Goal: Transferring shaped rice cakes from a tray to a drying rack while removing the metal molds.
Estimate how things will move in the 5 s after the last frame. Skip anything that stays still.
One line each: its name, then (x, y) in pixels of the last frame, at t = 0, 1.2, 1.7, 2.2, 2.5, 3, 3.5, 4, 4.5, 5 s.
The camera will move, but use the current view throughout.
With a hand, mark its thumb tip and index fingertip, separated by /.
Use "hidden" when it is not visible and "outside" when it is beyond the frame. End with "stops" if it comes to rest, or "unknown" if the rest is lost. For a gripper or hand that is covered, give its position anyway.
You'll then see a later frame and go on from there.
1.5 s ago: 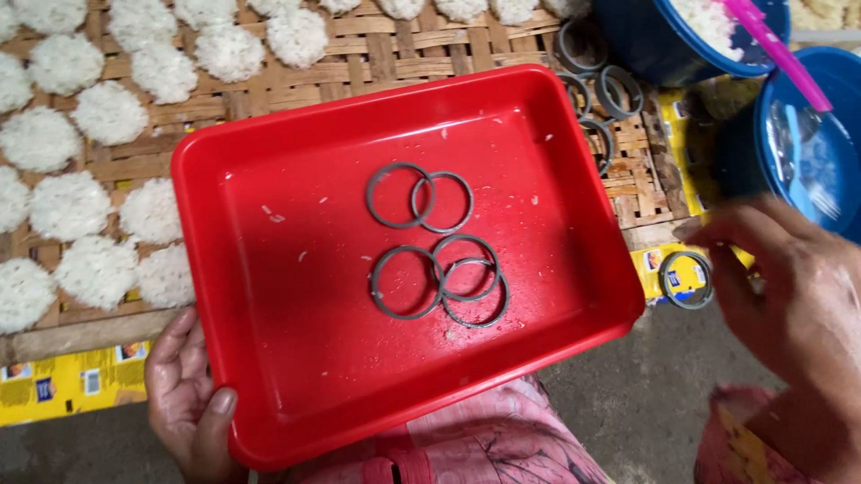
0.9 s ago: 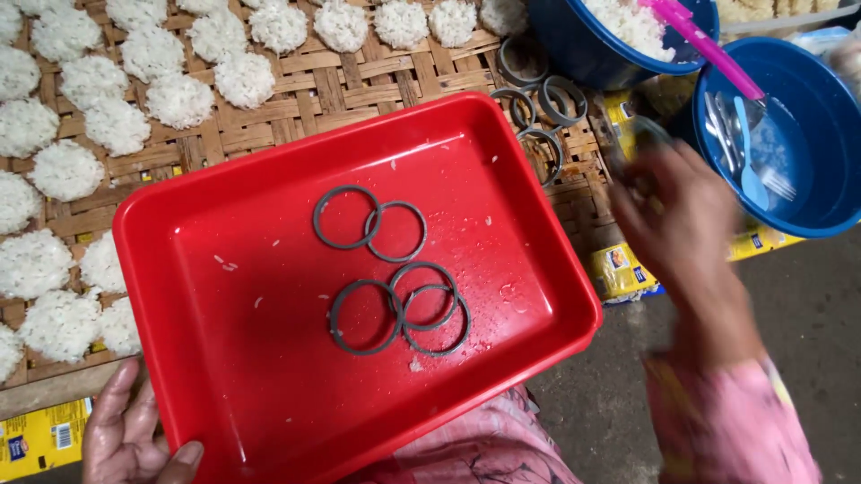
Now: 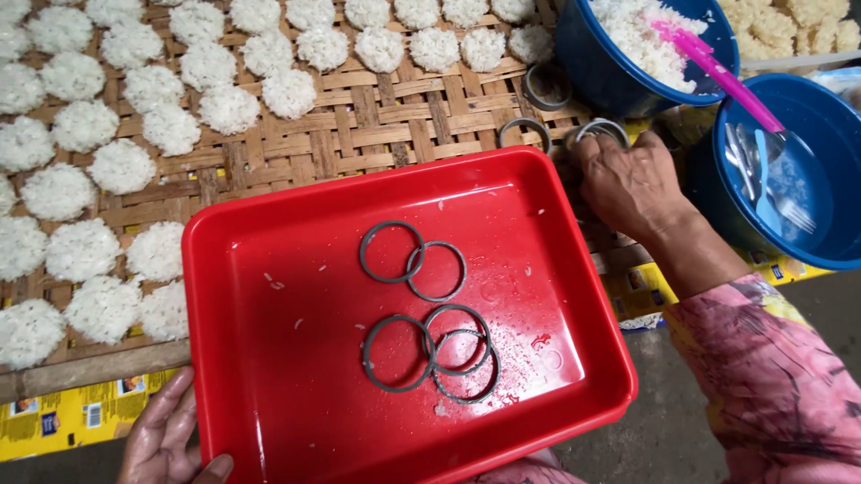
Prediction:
red plastic tray: (408, 323) (403, 343) (435, 324) (486, 285) (489, 281) (477, 304) (496, 340) (464, 346) (400, 356) (373, 351)
gray ring mold: (436, 272) (436, 272) (436, 272) (436, 272) (436, 272) (436, 272) (492, 295) (503, 279) (151, 336) (178, 332)
gray ring mold: (600, 138) (522, 279) (522, 279) (522, 279) (522, 279) (559, 271) (504, 298) (515, 290) (162, 338) (179, 331)
gray ring mold: (546, 86) (541, 122) (545, 272) (572, 212) (572, 212) (582, 236) (533, 299) (555, 282) (206, 325) (187, 328)
gray ring mold: (523, 137) (527, 153) (545, 300) (569, 242) (569, 242) (583, 265) (548, 317) (578, 290) (249, 319) (222, 322)
left hand: (217, 472)/(186, 380) (161, 456)/(186, 413) (246, 444)/(221, 357) (312, 378)/(269, 299) (333, 380)/(309, 309) (319, 423)/(307, 332) (319, 445)/(322, 341) (322, 450)/(327, 342) (319, 452)/(326, 341) (312, 452)/(320, 343)
right hand: (587, 163)/(587, 149) (539, 131)/(538, 125) (550, 273)/(543, 243) (658, 260)/(668, 226) (658, 246)/(659, 204) (592, 252)/(571, 209) (560, 296)/(512, 254) (579, 274)/(548, 238) (280, 287)/(193, 279) (266, 285)/(205, 275)

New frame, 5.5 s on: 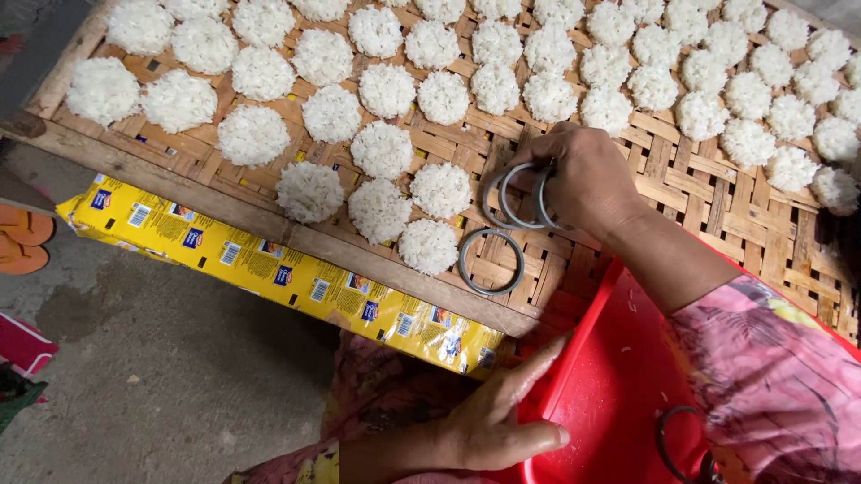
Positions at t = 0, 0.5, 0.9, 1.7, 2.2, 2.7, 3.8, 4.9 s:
red plastic tray: (652, 397) (644, 391) (635, 392) (641, 389) (640, 380) (688, 393) (690, 400) (735, 443)
gray ring mold: outside outside outside outside outside outside (581, 170) (578, 181)
gray ring mold: (689, 444) (689, 444) (689, 444) (689, 444) (689, 444) (689, 444) hidden (540, 292)
gray ring mold: (529, 195) (536, 147) (474, 155) stops
gray ring mold: (558, 198) (570, 167) (529, 155) (546, 159) (533, 164) stops
left hand: (552, 436)/(587, 338) (554, 437)/(590, 342) (554, 437)/(588, 341) (553, 436)/(594, 345) (552, 440)/(593, 345) (555, 432)/(573, 340) (547, 439)/(576, 340) (558, 463)/(577, 361)
right hand: (540, 180)/(517, 168) (545, 146)/(547, 131) (515, 133)/(522, 127) (530, 140)/(543, 143) (581, 132)/(579, 140) (657, 245)/(631, 229) (613, 160)/(611, 152) (550, 273)/(545, 257)

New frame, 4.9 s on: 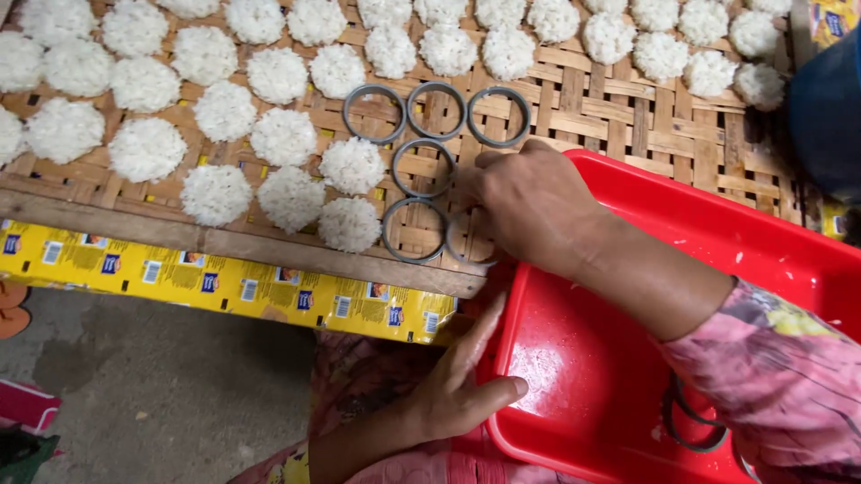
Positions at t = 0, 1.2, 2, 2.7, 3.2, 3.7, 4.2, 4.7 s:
red plastic tray: (666, 336) (675, 339) (668, 339) (685, 360) (711, 367) (684, 345) (680, 381) (677, 385)
gray ring mold: hidden (647, 229) (554, 87) stops
gray ring mold: hidden (657, 236) (502, 188) (484, 183) stops
gray ring mold: hidden (772, 399) (759, 394) (753, 391) (761, 439) (576, 134) (542, 215) (552, 174)
gray ring mold: hidden (777, 472) (777, 472) (777, 472) (759, 449) (570, 146) (539, 251) (536, 241)
left hand: (510, 390)/(519, 294) (511, 393)/(540, 296) (513, 391)/(541, 291) (497, 393)/(510, 304) (512, 398)/(524, 308) (529, 403)/(560, 312) (532, 406)/(575, 320) (511, 403)/(537, 327)
right hand: (481, 214)/(474, 200) (685, 204)/(681, 192) (515, 159)/(504, 150) (797, 391)/(789, 361) (790, 435)/(777, 410) (607, 128)/(605, 111) (548, 222)/(532, 214) (575, 152)/(597, 145)

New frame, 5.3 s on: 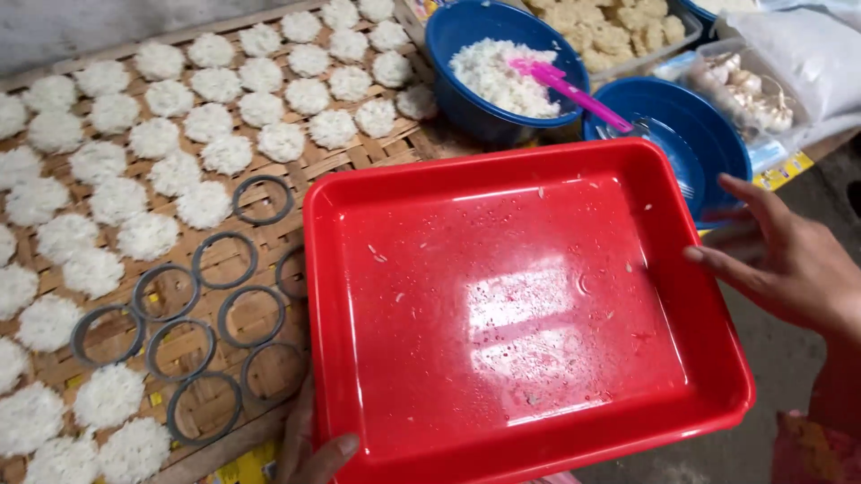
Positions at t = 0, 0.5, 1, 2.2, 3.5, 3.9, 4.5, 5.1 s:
red plastic tray: (518, 309) (752, 334) outside (684, 266) (675, 282) stops
gray ring mold: (565, 188) (565, 188) (565, 188) (565, 188) (565, 188) (565, 188) (506, 200) (431, 214)
light blue plastic spoon: (644, 157) (644, 157) (644, 157) (644, 157) hidden (667, 145) (611, 148) hidden
left hand: (347, 449)/(340, 358) (415, 383)/(410, 293) (428, 419)/(434, 362) (374, 402)/(384, 367) unknown

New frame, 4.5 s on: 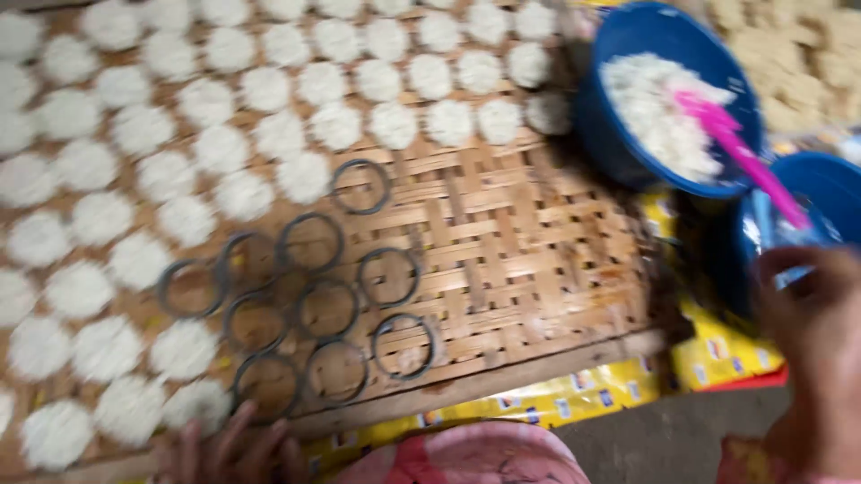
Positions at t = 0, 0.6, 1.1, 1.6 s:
gray ring mold: (613, 247) (515, 246) (365, 237) (362, 239)
right hand: (765, 284)/(766, 267) (527, 290)/(516, 271) (401, 250)/(374, 232) (403, 258)/(389, 241)

